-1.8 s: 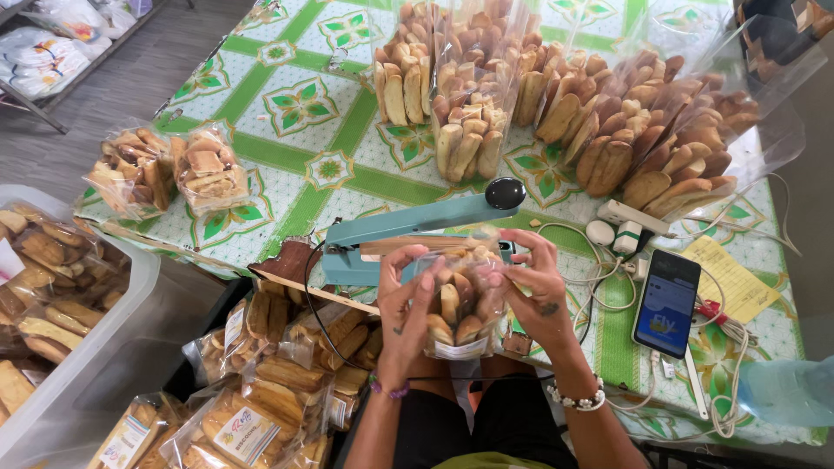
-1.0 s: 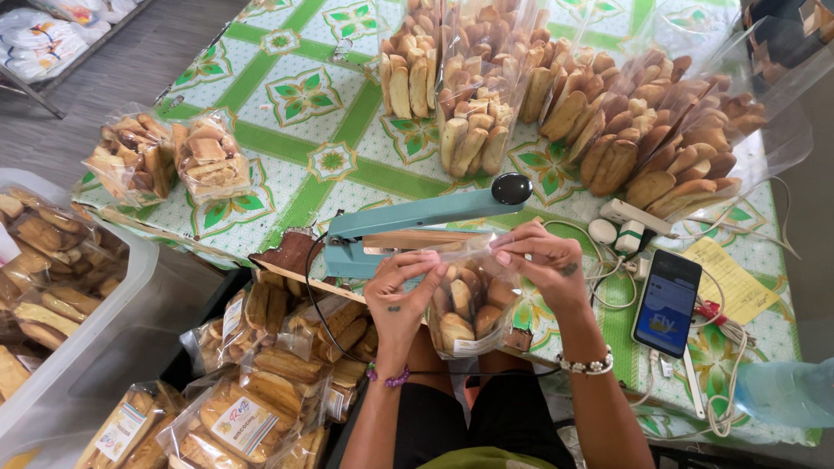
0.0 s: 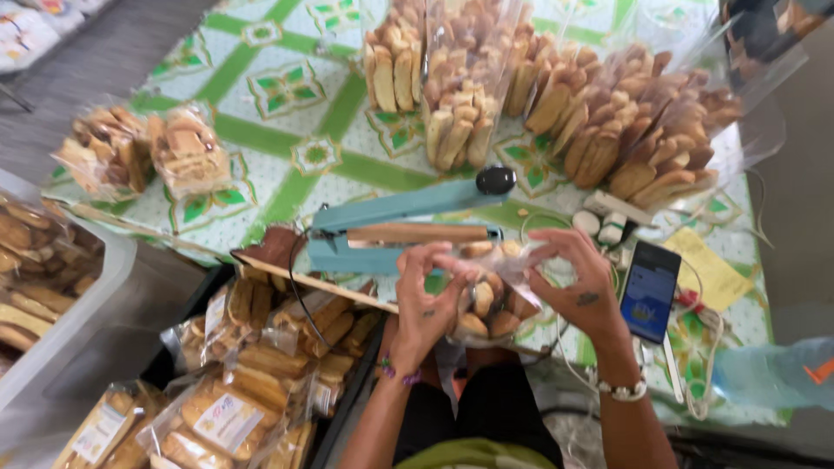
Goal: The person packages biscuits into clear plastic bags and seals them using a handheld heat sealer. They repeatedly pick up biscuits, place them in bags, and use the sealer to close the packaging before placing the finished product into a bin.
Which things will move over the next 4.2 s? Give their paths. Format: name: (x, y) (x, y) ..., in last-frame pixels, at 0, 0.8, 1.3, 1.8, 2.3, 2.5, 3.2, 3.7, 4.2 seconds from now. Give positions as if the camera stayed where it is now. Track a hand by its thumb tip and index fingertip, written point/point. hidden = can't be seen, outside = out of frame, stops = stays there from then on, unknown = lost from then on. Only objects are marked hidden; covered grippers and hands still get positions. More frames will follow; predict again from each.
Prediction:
clear labelled bag of biscuits: (490, 297) (491, 297) (491, 298) (492, 300) (490, 315) (513, 363) (431, 295) (435, 307) (437, 309)
left hand: (471, 268)/(446, 239) (486, 293)/(480, 274) (469, 279)/(441, 243) (484, 277)/(477, 233) (448, 297)/(445, 248) (453, 318)/(498, 299) (383, 295)/(426, 288) stops
right hand: (529, 268)/(535, 233) (508, 275)/(503, 265) (504, 275)/(505, 268) (513, 289)/(506, 266) (521, 324)/(533, 313) (551, 298)/(544, 291) (430, 222)/(425, 209) (426, 233)/(422, 235) (416, 219)/(413, 217)

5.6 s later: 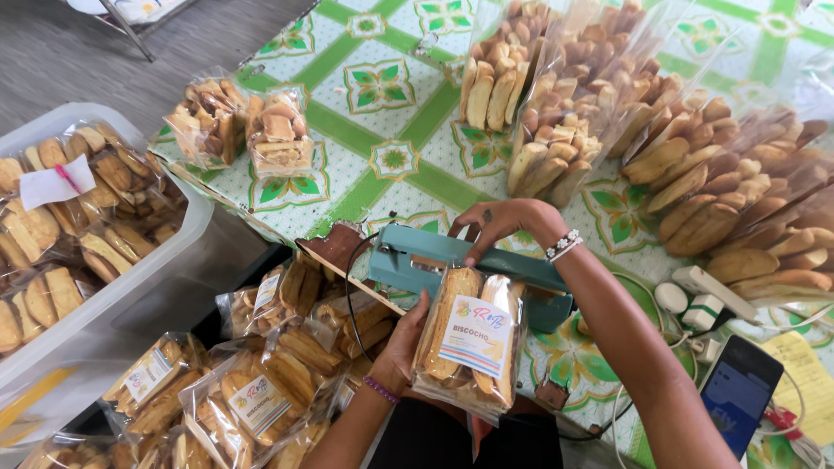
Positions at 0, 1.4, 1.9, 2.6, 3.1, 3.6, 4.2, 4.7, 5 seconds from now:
clear labelled bag of biscuits: (470, 339) (466, 338) (467, 338) (467, 339) (496, 393) (545, 395) (549, 378) (551, 373) (440, 367)
teal heat sealer with black knob: (469, 271) (469, 271) (470, 271) (470, 272) (470, 253) stops
left hand: (422, 297)/(464, 308) (435, 280)/(474, 291) (436, 280)/(475, 292) (435, 283)/(475, 296) (456, 361)/(484, 330) (547, 400)/(556, 360) (531, 379)/(512, 360) (532, 445)/(497, 341) (427, 444)/(388, 344)
right hand: (471, 265)/(452, 240) (467, 265)/(454, 242) (468, 264)/(455, 241) (465, 262)/(454, 242) (512, 310)/(508, 286) (568, 393)/(570, 379) (567, 384)/(620, 377) (602, 432)/(592, 363) (482, 431)/(490, 333)

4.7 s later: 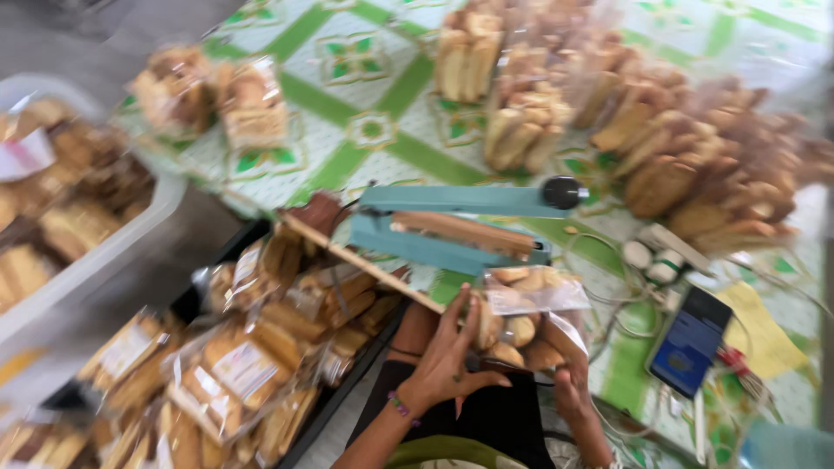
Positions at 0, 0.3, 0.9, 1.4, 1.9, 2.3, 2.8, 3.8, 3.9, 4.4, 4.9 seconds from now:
clear labelled bag of biscuits: (526, 319) (423, 314) (291, 320) (285, 303) (226, 320) (207, 379) outside hidden hidden hidden hidden
clear labelled bag of biscuits: (524, 128) (524, 128) (524, 128) (524, 128) (524, 128) (524, 128) (524, 128) (524, 128) (524, 128) (532, 118) (603, 37)
clear labelled bag of biscuits: (232, 375) (232, 375) (233, 358) (221, 343) (109, 368) (45, 430) (52, 441) hidden hidden hidden hidden
left hand: (509, 384)/(477, 288) (412, 380)/(372, 293) (254, 362)/(205, 359) (269, 334)/(186, 334) (151, 389)/(24, 403) (59, 426)/outside (140, 461)/outside (472, 324)/(475, 287) (504, 328)/(510, 291) (522, 326)/(531, 292) (581, 166)/(488, 24)
right hand: (572, 368)/(562, 313) (463, 371)/(469, 284) (304, 340)/(317, 293) (293, 315)/(306, 279) (247, 329)/(244, 281) (214, 387)/(236, 324) (262, 425)/(218, 416) (555, 228)/(550, 212) (594, 174)/(589, 164) (559, 49)/(546, 33) outside

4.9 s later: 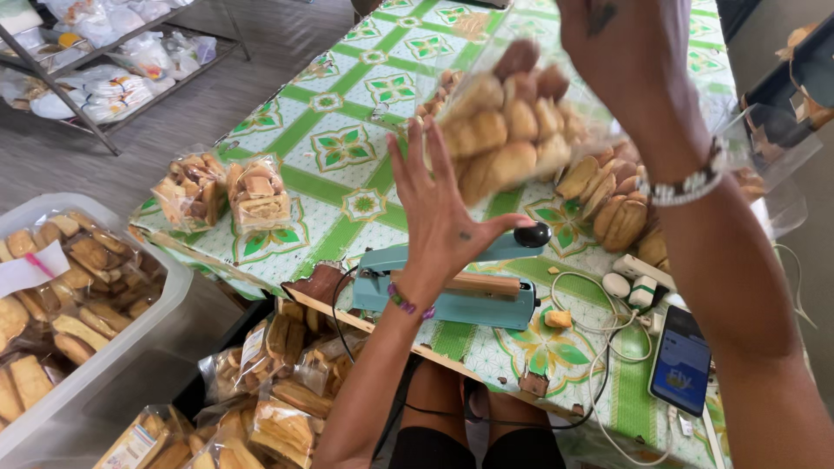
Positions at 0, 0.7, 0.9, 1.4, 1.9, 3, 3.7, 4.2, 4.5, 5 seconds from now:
clear labelled bag of biscuits: (508, 128) (482, 343) (518, 309) (524, 336) (520, 342) (506, 315) (504, 312) stops
left hand: (526, 216)/(428, 126) (419, 305)/(455, 245) (461, 352)/(422, 247) (481, 361)/(475, 286) (478, 296)/(480, 290) (503, 336)/(498, 296) (487, 317)/(488, 297) (485, 317)/(487, 297) (494, 321)/(491, 297) (486, 320)/(488, 303)
right hand: outside/(582, 18) (547, 342)/(505, 261) (544, 370)/(537, 282) (568, 327)/(556, 284) (550, 301)/(547, 296) (525, 331)/(526, 298) (529, 323)/(535, 315) (555, 329)/(560, 296) (536, 327)/(534, 311) (538, 336)/(550, 326)

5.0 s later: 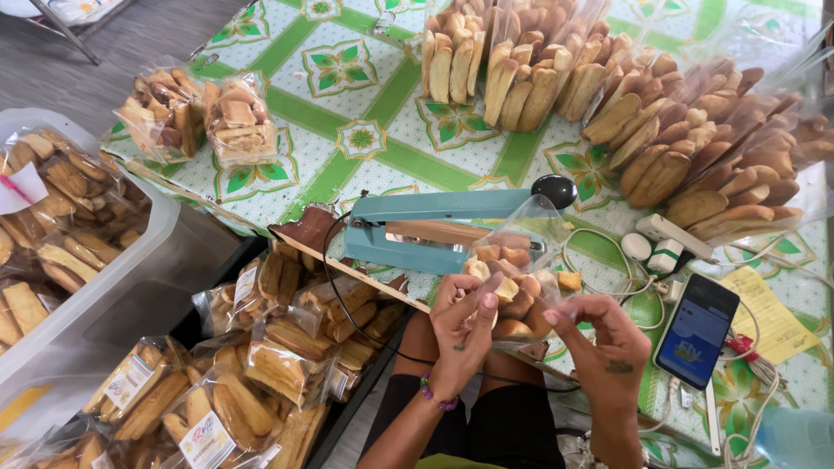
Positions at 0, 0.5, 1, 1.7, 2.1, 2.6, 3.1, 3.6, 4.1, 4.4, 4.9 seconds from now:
clear labelled bag of biscuits: (511, 287) (516, 288) (521, 294) (510, 299) (509, 294) (511, 307) stops
left hand: (495, 294)/(499, 274) (499, 295)/(503, 277) (497, 287)/(509, 271) (477, 255)/(465, 244) (499, 310)/(503, 273) (494, 295)/(511, 280) (488, 282)/(484, 275) (492, 284)/(469, 258) (522, 297)/(518, 285) (515, 292)/(513, 289) (515, 301)/(512, 287)
right hand: (553, 314)/(569, 304) (553, 322)/(559, 305) (590, 298)/(566, 292) (562, 261)/(573, 255) (548, 314)/(547, 287) (547, 308)/(537, 283) (549, 293)/(555, 283) (560, 285)/(595, 260) (545, 296)/(577, 244) (545, 311)/(548, 295) (539, 305)/(539, 285)

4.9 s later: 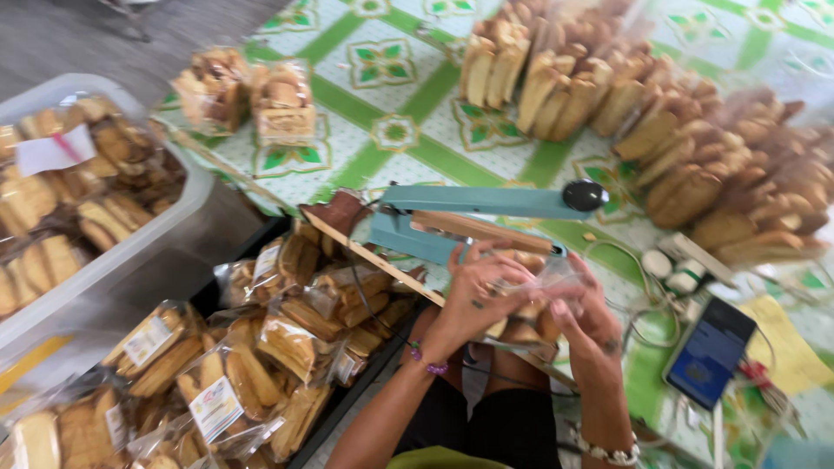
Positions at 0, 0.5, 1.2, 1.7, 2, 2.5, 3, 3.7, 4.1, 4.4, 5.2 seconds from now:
clear labelled bag of biscuits: (526, 307) (528, 310) (514, 306) (527, 341) (548, 380) (482, 307) (478, 300) (476, 298) stops
left hand: (534, 300)/(532, 286) (535, 302)/(528, 251) (516, 290)/(501, 230) (479, 307)/(484, 260) (492, 341)/(538, 332) (445, 278)/(472, 282) (440, 275)/(465, 278) (439, 269)/(464, 271) stops
right hand: (557, 307)/(558, 288) (562, 311)/(561, 242) (536, 304)/(539, 280) (559, 354)/(560, 337) (578, 306)/(578, 301) (500, 242)/(506, 222) (496, 222)/(492, 201) (568, 139)/(519, 154) (555, 187)/(543, 179) (554, 215)/(540, 206) (555, 212)/(539, 218)

